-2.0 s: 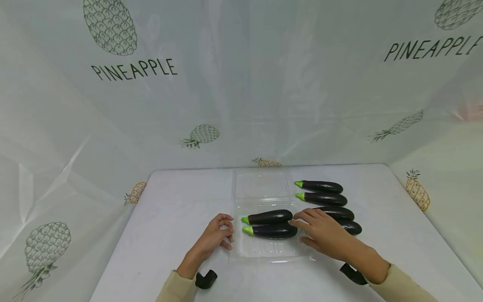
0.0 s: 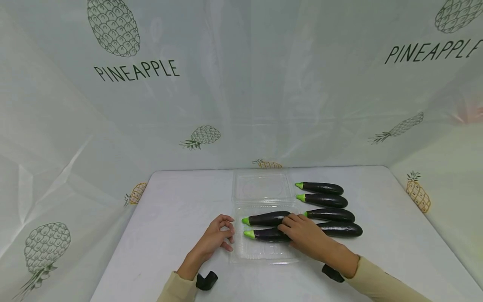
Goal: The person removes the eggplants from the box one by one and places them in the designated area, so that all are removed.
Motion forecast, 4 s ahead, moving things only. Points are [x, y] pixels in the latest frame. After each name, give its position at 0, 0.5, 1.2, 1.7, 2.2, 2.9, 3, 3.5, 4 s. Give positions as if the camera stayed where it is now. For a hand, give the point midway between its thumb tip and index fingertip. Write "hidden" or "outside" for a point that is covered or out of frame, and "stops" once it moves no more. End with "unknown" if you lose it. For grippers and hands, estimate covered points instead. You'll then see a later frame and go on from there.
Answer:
dark purple eggplant with green stem: [272, 235] [272, 236] [281, 226] [301, 223] [325, 224] [345, 233] [346, 236] [341, 243] [335, 240]
right hand: [287, 240] [287, 241] [301, 230] [321, 228] [346, 230] [367, 241] [367, 243] [361, 249] [355, 246]

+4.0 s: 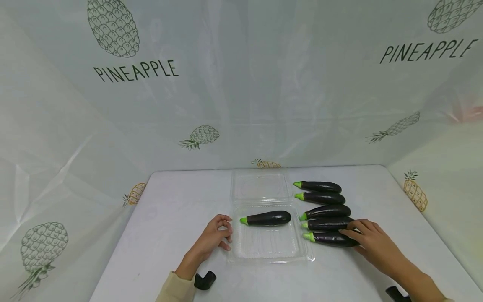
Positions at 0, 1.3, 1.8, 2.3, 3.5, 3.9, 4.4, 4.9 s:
dark purple eggplant with green stem: [267, 218] [267, 218] [267, 218] [267, 218] [267, 221] [269, 227] [268, 225] [281, 216]
right hand: [353, 245] [330, 232] [301, 223] [283, 223] [278, 226] [281, 231] [282, 227] [297, 220]

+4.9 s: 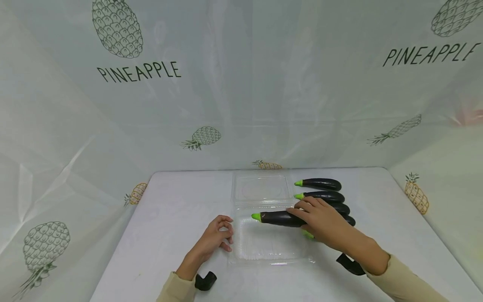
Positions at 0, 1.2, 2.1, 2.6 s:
dark purple eggplant with green stem: [282, 218] [337, 233] [341, 247] hidden
right hand: [298, 222] [354, 240] [360, 256] unknown

